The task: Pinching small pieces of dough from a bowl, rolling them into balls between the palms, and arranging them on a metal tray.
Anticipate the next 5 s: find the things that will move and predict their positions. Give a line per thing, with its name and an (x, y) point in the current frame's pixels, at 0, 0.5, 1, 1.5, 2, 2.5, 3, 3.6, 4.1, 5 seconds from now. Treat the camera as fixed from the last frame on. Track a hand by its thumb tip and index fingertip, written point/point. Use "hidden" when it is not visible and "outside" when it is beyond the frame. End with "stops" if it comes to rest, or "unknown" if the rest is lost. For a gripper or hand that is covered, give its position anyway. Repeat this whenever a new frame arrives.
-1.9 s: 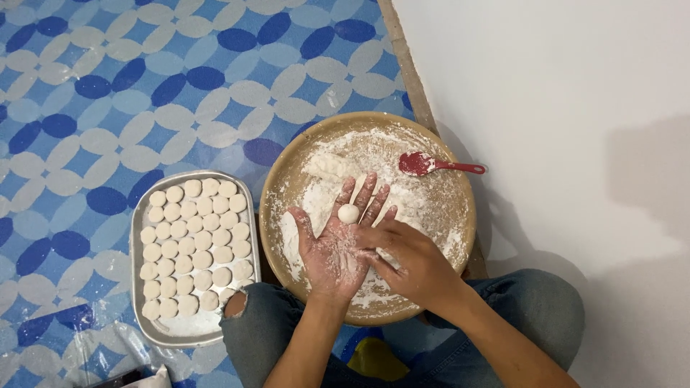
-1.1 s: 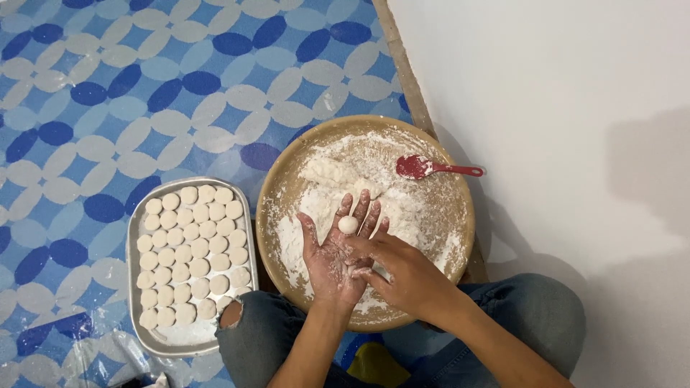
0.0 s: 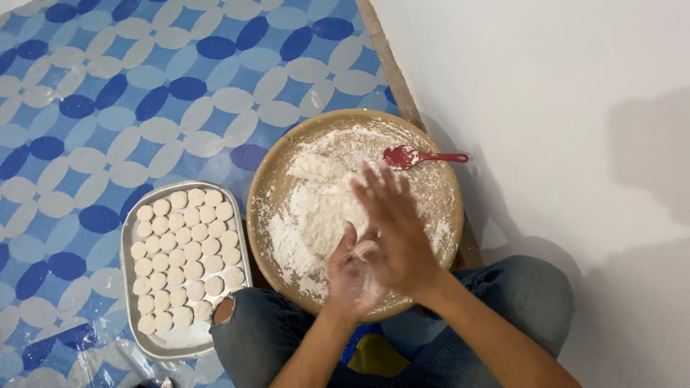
small white dough piece: (343, 233) (350, 248) (366, 255) (380, 261) (380, 262) (379, 262) (378, 263) (378, 263) hidden hidden
left hand: (354, 235)/(372, 199) (283, 217)/(345, 181) (306, 226)/(363, 192) (352, 212)/(400, 215) (357, 223)/(341, 200) (363, 260)/(355, 193) (363, 284)/(355, 202) (393, 293)/(361, 208) (272, 223)/(311, 203) (409, 298)/(377, 265)
right hand: (355, 258)/(348, 188) (339, 276)/(333, 194) (330, 313)/(304, 232) (402, 211)/(381, 146) (415, 180)/(387, 167) (421, 184)/(386, 181) (416, 191)/(385, 191) (402, 196)/(376, 201) (372, 293)/(381, 265) (402, 239)/(405, 231)

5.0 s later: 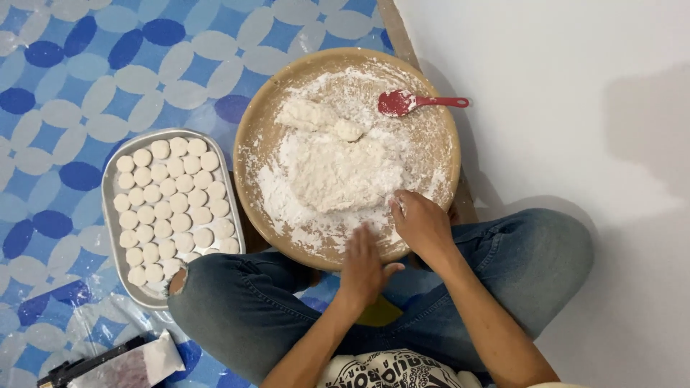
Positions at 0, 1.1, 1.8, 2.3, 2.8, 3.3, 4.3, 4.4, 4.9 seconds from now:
left hand: (401, 264)/(369, 232) (351, 251)/(335, 231) (378, 267)/(353, 239) (367, 278)/(342, 244) (373, 256)/(339, 231) (383, 262)/(360, 231) (353, 269)/(347, 232) (361, 268)/(359, 231) (362, 262)/(354, 242)
right hand: (395, 204)/(398, 195) (381, 243)/(370, 220) (386, 253)/(376, 228) (390, 254)/(375, 227) (386, 252)/(370, 225) (384, 252)/(376, 225) (385, 243)/(373, 229) (385, 241)/(373, 225) (396, 246)/(386, 217)

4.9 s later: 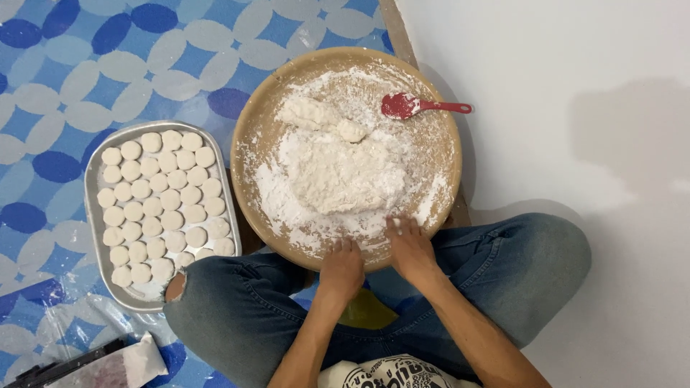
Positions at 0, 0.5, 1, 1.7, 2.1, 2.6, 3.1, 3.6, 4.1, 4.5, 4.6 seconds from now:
left hand: (360, 264)/(352, 243) (377, 260)/(352, 228) (358, 253)/(349, 229) (359, 257)/(354, 232) (382, 257)/(359, 227) (380, 258)/(354, 228) (369, 239)/(373, 216) (367, 225)/(357, 207) (379, 229)/(367, 202) (368, 220)/(369, 204) (368, 220)/(368, 204)
right hand: (395, 248)/(385, 219) (387, 231)/(383, 212) (385, 251)/(373, 227) (378, 248)/(367, 227) (384, 248)/(380, 221) (388, 248)/(384, 221) (389, 246)/(387, 220) (373, 235)/(365, 200) (369, 229)/(364, 208) stops

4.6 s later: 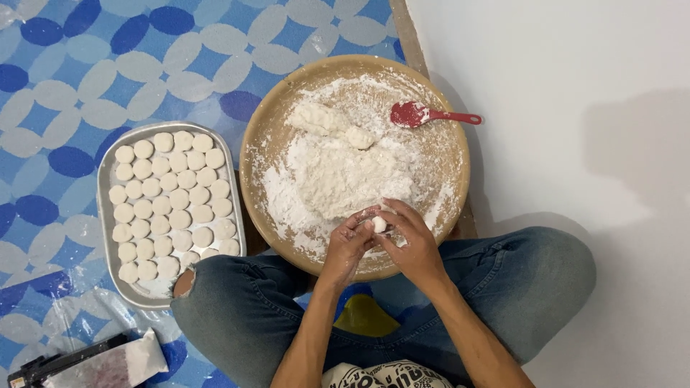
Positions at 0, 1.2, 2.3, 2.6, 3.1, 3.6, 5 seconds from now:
left hand: (375, 224)/(375, 208) (381, 231)/(356, 198) (374, 224)/(369, 215) (374, 225)/(369, 215) (372, 224)/(369, 215) (376, 231)/(370, 225) (368, 222)/(361, 207)

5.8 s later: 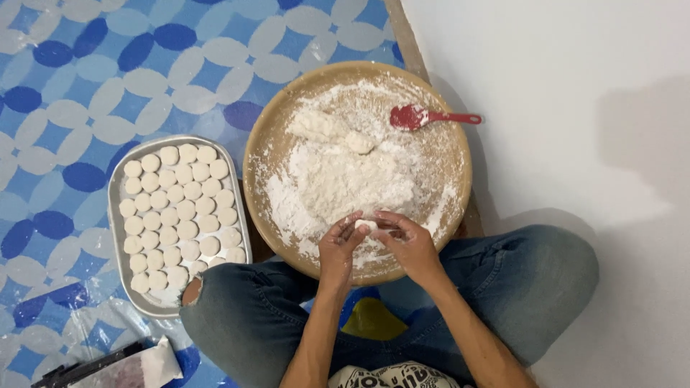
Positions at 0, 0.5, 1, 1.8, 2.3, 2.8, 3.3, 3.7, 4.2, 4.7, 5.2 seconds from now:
small white dough piece: (365, 226) (372, 227) (370, 224) (369, 222) (362, 204) (359, 160) (365, 165) (357, 160) (357, 159) (361, 170) (364, 165)
left hand: (367, 227)/(359, 215) (366, 228)/(363, 221) (365, 227)/(358, 217) (366, 226)/(355, 216) (360, 205)/(351, 193) (364, 172)/(353, 157) (357, 169)/(352, 165) (349, 165)/(343, 150) (355, 163)/(348, 156) (361, 172)/(357, 164) (361, 169)/(354, 163)
right hand: (373, 234)/(375, 215) (379, 228)/(379, 220) (374, 232)/(378, 212) (371, 231)/(378, 212) (368, 208)/(372, 193) (369, 159)/(371, 135) (372, 163)/(377, 151) (369, 165)/(373, 150) (370, 165)/(375, 150) (371, 168)/(373, 157) (370, 169)/(373, 151)

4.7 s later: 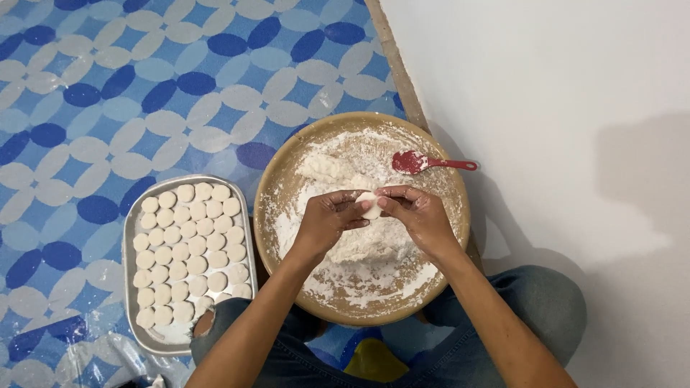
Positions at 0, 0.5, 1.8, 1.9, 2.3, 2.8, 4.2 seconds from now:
left hand: (368, 206)/(365, 198) (368, 203)/(361, 198) (374, 209)/(364, 192) (375, 209)/(365, 193) (367, 198)/(364, 195) (371, 205)/(366, 187) (374, 210)/(346, 169)

